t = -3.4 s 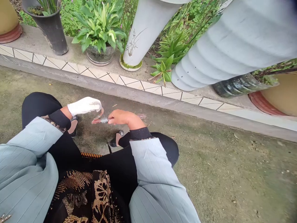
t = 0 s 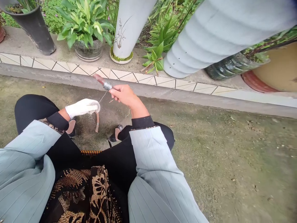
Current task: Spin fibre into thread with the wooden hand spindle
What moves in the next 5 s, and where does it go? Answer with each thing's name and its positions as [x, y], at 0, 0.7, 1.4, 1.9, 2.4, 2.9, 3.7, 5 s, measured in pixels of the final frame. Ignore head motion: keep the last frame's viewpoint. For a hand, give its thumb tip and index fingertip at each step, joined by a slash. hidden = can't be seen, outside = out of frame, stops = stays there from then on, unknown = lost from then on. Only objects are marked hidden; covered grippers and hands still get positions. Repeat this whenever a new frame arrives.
wooden spindle stick wound with grey thread: [108, 87] [119, 76] [99, 116] [106, 112] [117, 82] [102, 118] [103, 116] [110, 97]
left hand: [99, 108]/[97, 112] [98, 103]/[96, 107] [96, 104]/[94, 106] [99, 109]/[96, 112] [101, 106]/[98, 111] [99, 106]/[97, 109] [99, 109]/[96, 112] [100, 109]/[97, 112]
right hand: [108, 92]/[110, 98] [112, 87]/[111, 92] [105, 117]/[109, 118] [110, 114]/[114, 116] [114, 87]/[114, 92] [108, 119]/[112, 120] [108, 116]/[111, 118] [112, 102]/[115, 105]

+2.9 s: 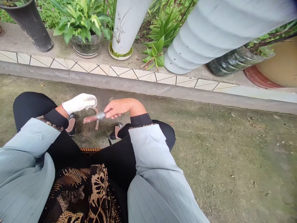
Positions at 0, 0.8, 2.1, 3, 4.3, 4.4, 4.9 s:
wooden spindle stick wound with grey thread: [101, 116] [102, 113] [109, 94] [106, 110] [115, 79] [110, 88] [113, 78]
curved wooden stick: [97, 121] [96, 118] [94, 115] [95, 117] [95, 114] stops
right hand: [107, 116]/[111, 118] [107, 114]/[110, 115] [111, 100]/[114, 102] [110, 111]/[114, 113] [112, 85]/[113, 89] [111, 92]/[113, 95] [109, 85]/[110, 91]

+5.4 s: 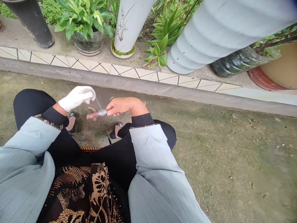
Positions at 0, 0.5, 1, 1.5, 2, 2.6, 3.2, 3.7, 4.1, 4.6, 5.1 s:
wooden spindle stick wound with grey thread: [103, 113] [111, 91] [120, 71] [107, 108] [112, 85] [111, 50] [104, 91] [128, 62] [106, 97] [121, 75] [132, 56]
curved wooden stick: [94, 110] [96, 112] [89, 112] [89, 120] [90, 118] [89, 109] [90, 99] [88, 99] [89, 102] [88, 97] [90, 99]
left hand: [96, 95]/[94, 99] [101, 107]/[99, 110] [100, 99]/[98, 104] [98, 105]/[96, 108] [101, 106]/[98, 110] [99, 86]/[97, 92] [103, 81]/[100, 87] [105, 92]/[105, 96] [104, 83]/[102, 87] [104, 88]/[102, 93] [105, 88]/[102, 93]
right hand: [108, 114]/[112, 115] [112, 95]/[115, 98] [114, 78]/[113, 86] [111, 110]/[116, 112] [113, 88]/[116, 94] [109, 58]/[110, 67] [109, 94]/[114, 96] [123, 63]/[122, 73] [111, 97]/[117, 99] [121, 80]/[123, 84] [127, 57]/[125, 69]

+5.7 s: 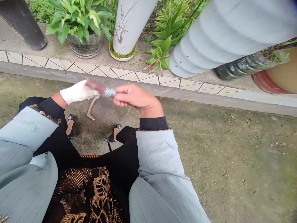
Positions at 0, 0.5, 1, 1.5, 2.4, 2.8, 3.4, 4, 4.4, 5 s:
wooden spindle stick wound with grey thread: [109, 93] [110, 107] [121, 76] [109, 82] [117, 77] [108, 85] [99, 108] [107, 102] [103, 97] [111, 86]
curved wooden stick: [90, 108] [88, 112] [91, 112] [91, 112] [96, 114] [92, 116] [92, 116] [92, 116] [92, 116] hidden
left hand: [100, 94]/[99, 98] [101, 104]/[99, 107] [101, 105]/[100, 108] [101, 96]/[100, 100] [103, 102]/[100, 106] [103, 95]/[102, 100] [98, 93]/[97, 96] [99, 100]/[97, 102] [98, 103]/[97, 105] unknown
right hand: [112, 98]/[116, 102] [115, 108]/[119, 110] [119, 80]/[122, 86] [109, 91]/[112, 96] [116, 84]/[118, 88] [111, 93]/[115, 98] [106, 112]/[110, 113] [110, 107]/[114, 108] [106, 102]/[110, 106] [109, 97]/[112, 102]

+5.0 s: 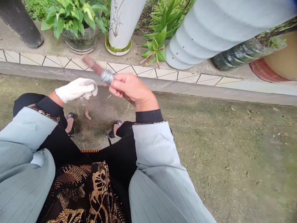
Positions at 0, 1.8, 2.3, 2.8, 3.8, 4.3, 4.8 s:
wooden spindle stick wound with grey thread: [107, 77] [108, 101] [115, 70] [105, 79] [109, 91] [114, 68] [115, 71]
right hand: [105, 87]/[109, 94] [110, 105]/[115, 105] [114, 75]/[114, 81] [105, 88]/[108, 93] [110, 97]/[115, 99] [113, 75]/[116, 83] [114, 80]/[116, 85]

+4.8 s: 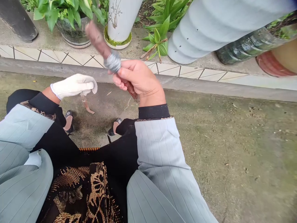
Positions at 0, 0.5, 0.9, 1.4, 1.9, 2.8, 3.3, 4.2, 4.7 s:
wooden spindle stick wound with grey thread: [113, 63] [110, 77] [101, 86] [104, 104] [115, 66] [116, 74] [102, 74] [120, 64] [104, 75]
left hand: [96, 88]/[95, 93] [101, 98]/[97, 103] [98, 88]/[96, 94] [98, 100]/[95, 102] [101, 98]/[99, 102] [101, 101]/[98, 105] unknown
right hand: [112, 73]/[114, 80] [111, 83]/[114, 86] [106, 92]/[108, 95] [108, 106]/[114, 106] [112, 69]/[115, 78] [117, 81]/[121, 85] [105, 85]/[109, 90] [119, 71]/[121, 78] [106, 84]/[110, 90]

